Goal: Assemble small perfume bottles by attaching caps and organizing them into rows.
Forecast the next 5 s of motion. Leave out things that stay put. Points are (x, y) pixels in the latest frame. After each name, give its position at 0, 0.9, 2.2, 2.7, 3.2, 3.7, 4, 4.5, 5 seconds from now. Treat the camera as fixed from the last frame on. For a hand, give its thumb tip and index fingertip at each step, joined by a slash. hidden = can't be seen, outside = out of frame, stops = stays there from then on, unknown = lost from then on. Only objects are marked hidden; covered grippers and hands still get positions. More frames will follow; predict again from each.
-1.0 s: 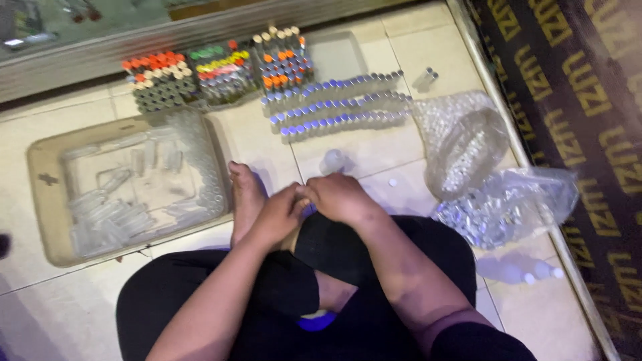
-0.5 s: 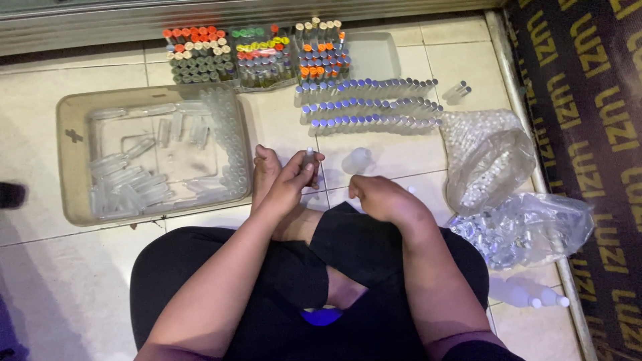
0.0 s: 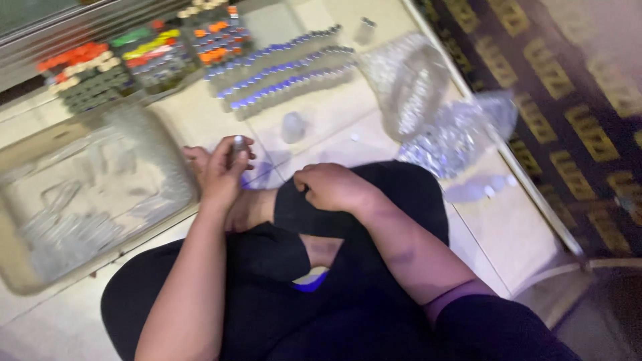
small clear roll-on perfume bottle: (238, 148) (248, 182) (273, 177) (269, 177) (279, 176) (277, 173) (276, 173) (278, 178) (278, 179)
silver metal bottle cap: hidden hidden hidden (392, 132) (292, 163) (289, 163) (287, 165) stops
left hand: (246, 153)/(249, 143) (260, 195)/(262, 190) (283, 193)/(287, 180) (270, 178)/(274, 171) (283, 179)/(284, 169) (290, 171)/(284, 162) (289, 172)/(283, 162) (289, 177)/(281, 168) (291, 180)/(281, 170)
right hand: (308, 193)/(302, 190) (365, 176)/(356, 170) (469, 138)/(474, 141) (394, 141)/(389, 121) (296, 166)/(290, 156) (289, 160)/(290, 155) (289, 157)/(289, 159) (290, 157)/(296, 170) (290, 167)/(290, 165)

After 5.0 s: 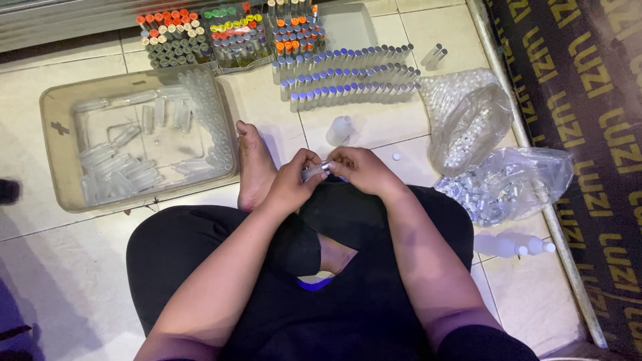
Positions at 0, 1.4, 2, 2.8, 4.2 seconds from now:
right hand: (327, 164)/(327, 162) (336, 157)/(334, 170) (333, 162)/(329, 166) (329, 158)/(333, 178) (325, 168)/(325, 179)

